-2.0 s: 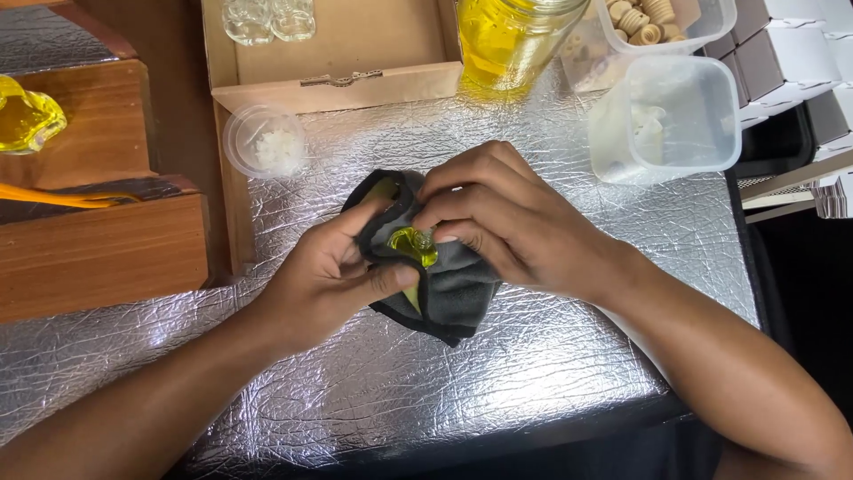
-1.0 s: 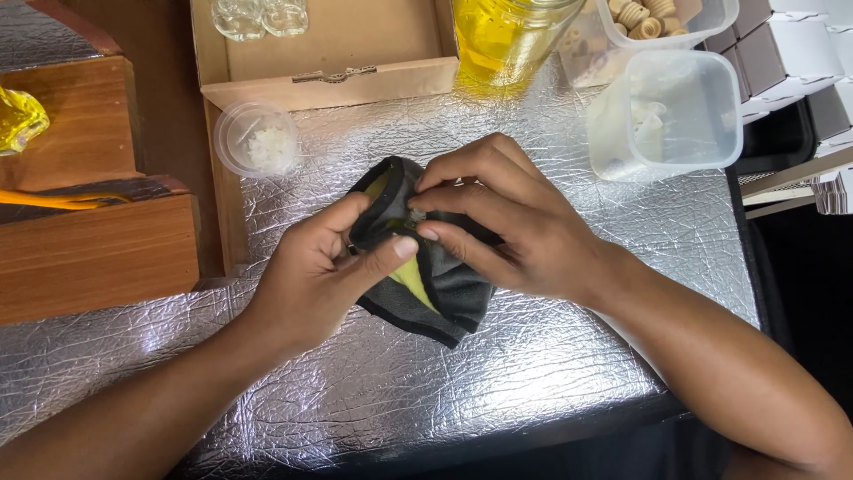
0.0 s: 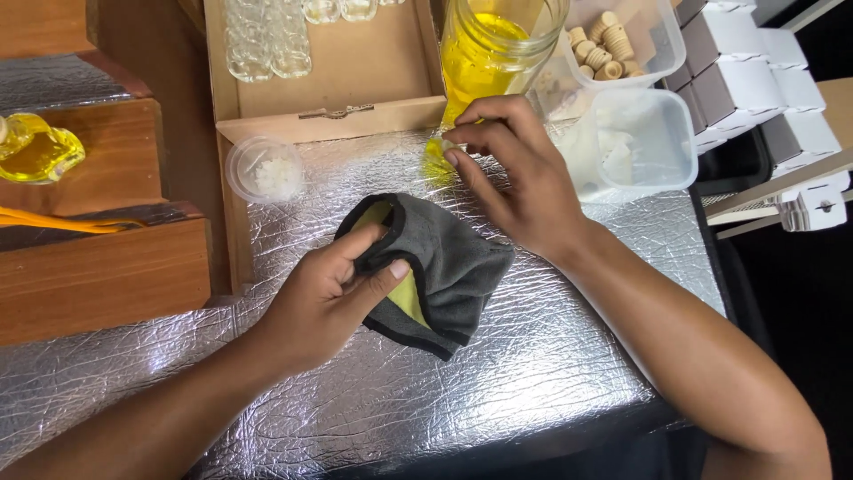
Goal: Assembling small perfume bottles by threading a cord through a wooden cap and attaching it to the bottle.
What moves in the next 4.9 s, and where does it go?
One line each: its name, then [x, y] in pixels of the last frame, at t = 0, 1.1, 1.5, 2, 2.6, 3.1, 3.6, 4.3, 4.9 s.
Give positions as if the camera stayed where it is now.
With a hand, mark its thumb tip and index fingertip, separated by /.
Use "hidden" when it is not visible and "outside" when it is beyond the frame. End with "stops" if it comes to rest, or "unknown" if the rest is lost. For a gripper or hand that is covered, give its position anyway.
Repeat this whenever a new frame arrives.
dark grey cloth with yellow lining: [426, 271] [429, 267] [431, 255] [439, 281] [316, 391] [66, 436] [61, 378] stops
left hand: [402, 269]/[420, 245] [382, 272]/[402, 224] [438, 354]/[459, 331] [457, 323]/[466, 264] [358, 443]/[392, 369] [85, 461]/[109, 412] [509, 340]/[537, 338] [538, 311]/[550, 271] [537, 304]/[547, 272]
right hand: [448, 154]/[447, 135] [469, 245]/[457, 227] [460, 227]/[451, 213] [463, 215]/[460, 218] [464, 215]/[460, 215] [459, 215]/[460, 213] [490, 202]/[493, 202] outside [615, 36]/[621, 34]

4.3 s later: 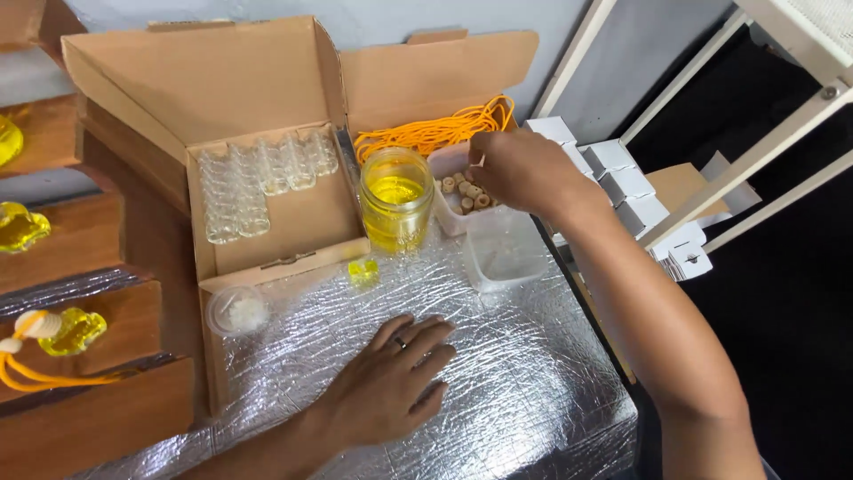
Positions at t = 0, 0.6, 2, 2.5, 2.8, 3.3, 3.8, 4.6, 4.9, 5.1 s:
wooden bottle cap: hidden hidden [397, 308] [396, 301] [398, 300] [395, 297] [402, 308] [408, 322] stops
left hand: [447, 389]/[454, 355] [442, 383]/[450, 356] [387, 317]/[398, 307] [391, 314]/[397, 296] [401, 320]/[390, 300] [395, 313]/[389, 290] [395, 324]/[410, 304] [410, 333]/[414, 324] stops
right hand: [472, 171]/[477, 163] [469, 187]/[475, 184] [404, 324]/[398, 296] [406, 319]/[403, 299] [403, 313]/[398, 288] [404, 299]/[394, 289] [423, 305]/[414, 305] [390, 145]/[392, 151] [381, 165]/[376, 172] [393, 160]/[396, 168]

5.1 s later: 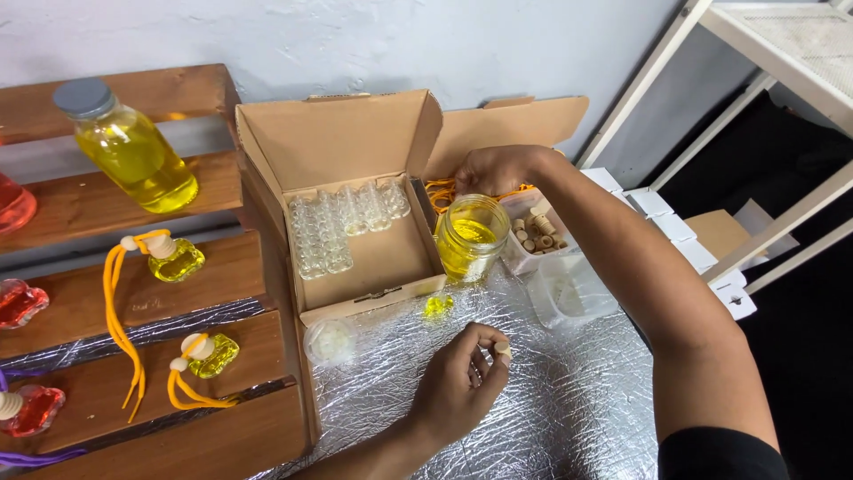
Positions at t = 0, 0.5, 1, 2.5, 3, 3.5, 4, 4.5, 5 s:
wooden bottle cap: [501, 348] [504, 348] [492, 343] [480, 335] [483, 338] [492, 342] [500, 346] stops
orange cord: hidden hidden [524, 298] [523, 400] [520, 394] [516, 412] [515, 418] stops
left hand: [506, 360]/[506, 350] [508, 359]/[506, 352] [494, 356]/[488, 344] [471, 337]/[487, 326] [472, 341]/[490, 329] [495, 354]/[490, 329] [511, 356]/[503, 336] stops
right hand: [465, 203]/[467, 210] [509, 168]/[510, 166] [546, 379]/[532, 374] [513, 333]/[509, 325] [512, 342]/[507, 336] [505, 341]/[503, 333] [502, 342]/[491, 336] stops

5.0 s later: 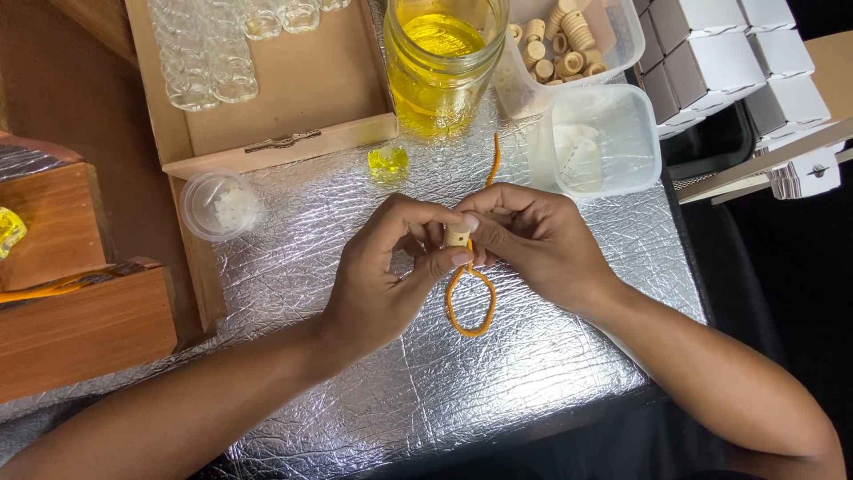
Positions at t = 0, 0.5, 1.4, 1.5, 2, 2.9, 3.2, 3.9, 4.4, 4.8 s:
wooden bottle cap: [457, 236] [457, 232] [454, 217] [454, 217] [457, 238] [468, 225] [470, 226] [497, 203] stops
orange cord: [471, 332] [470, 333] [467, 330] [467, 330] [470, 332] [493, 304] [493, 303] [518, 271] [559, 235] [554, 233]
left hand: [464, 250]/[457, 219] [462, 248]/[458, 216] [437, 224]/[441, 214] [434, 225]/[440, 219] [444, 243]/[440, 239] [428, 232]/[435, 227] [448, 240]/[454, 226] [462, 295]/[473, 194] [464, 316]/[479, 194] [458, 324]/[478, 190]
right hand: [465, 223]/[451, 216] [469, 221]/[453, 217] [468, 229]/[468, 207] [468, 229]/[468, 207] [456, 256]/[450, 223] [469, 241]/[464, 209] [471, 237]/[467, 207] [499, 214]/[497, 183] stops

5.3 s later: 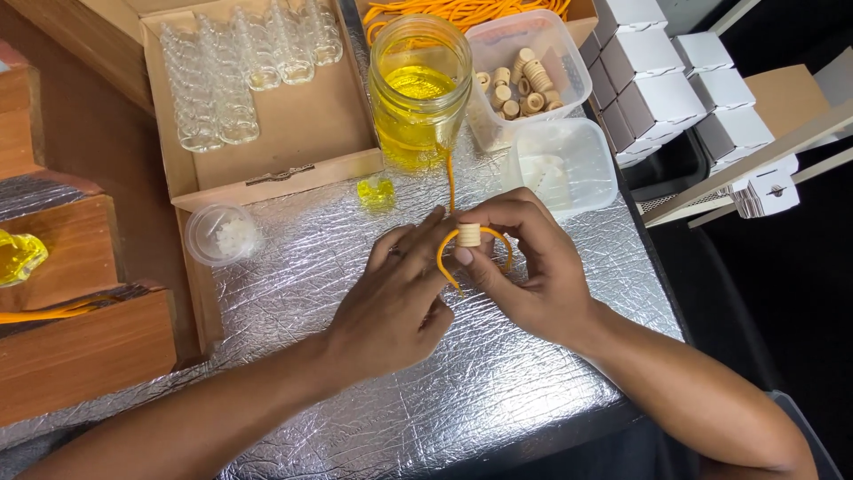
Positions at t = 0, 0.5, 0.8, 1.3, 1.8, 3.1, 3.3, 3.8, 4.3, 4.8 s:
wooden bottle cap: [469, 235] [476, 215] [462, 219] [451, 236] [453, 233] [460, 228] [444, 258] [438, 258] [436, 257] [431, 252]
orange cord: [508, 251] [486, 280] [475, 279] [471, 293] [472, 290] [469, 277] [464, 286] [460, 293] [453, 290] [436, 299]
left hand: [444, 299]/[477, 243] [475, 405]/[426, 396] [436, 368]/[434, 367] [425, 254]/[427, 226] [429, 260]/[441, 223] [431, 269]/[440, 212] [405, 243]/[424, 219] [425, 251]/[431, 216] [427, 252]/[415, 224] [425, 254]/[420, 242]
right hand: [464, 253]/[467, 218] [467, 233]/[474, 201] [459, 236]/[459, 207] [454, 251]/[450, 222] [454, 249]/[451, 221] [458, 244]/[457, 216] [444, 273]/[436, 241] [437, 271]/[431, 241] [442, 262]/[430, 244] [439, 261]/[436, 242]

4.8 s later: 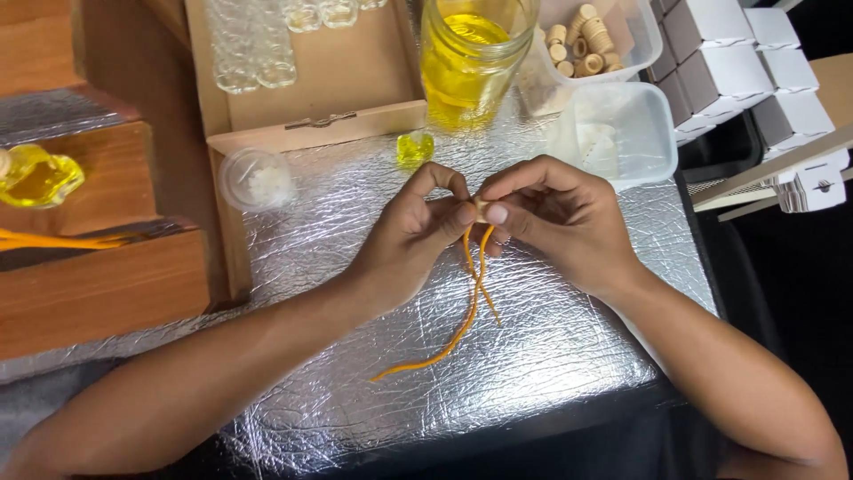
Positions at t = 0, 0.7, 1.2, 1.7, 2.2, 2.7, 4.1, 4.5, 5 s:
wooden bottle cap: [481, 211] [476, 204] [465, 199] [470, 192] [465, 217] [467, 214] [478, 199] stops
orange cord: [482, 260] [478, 250] [476, 257] [485, 262] [489, 261] [489, 258] [496, 250] stops
left hand: [475, 213]/[469, 201] [473, 285]/[451, 276] [481, 357]/[484, 342] [489, 380]/[496, 376] [426, 219]/[437, 195] [438, 239]/[456, 210] [436, 250]/[461, 196] stops
right hand: [491, 220]/[488, 200] [484, 212]/[484, 201] [470, 197]/[469, 184] [474, 191]/[473, 178] [473, 220]/[466, 201] [475, 216]/[469, 196] [483, 199]/[482, 182] stops

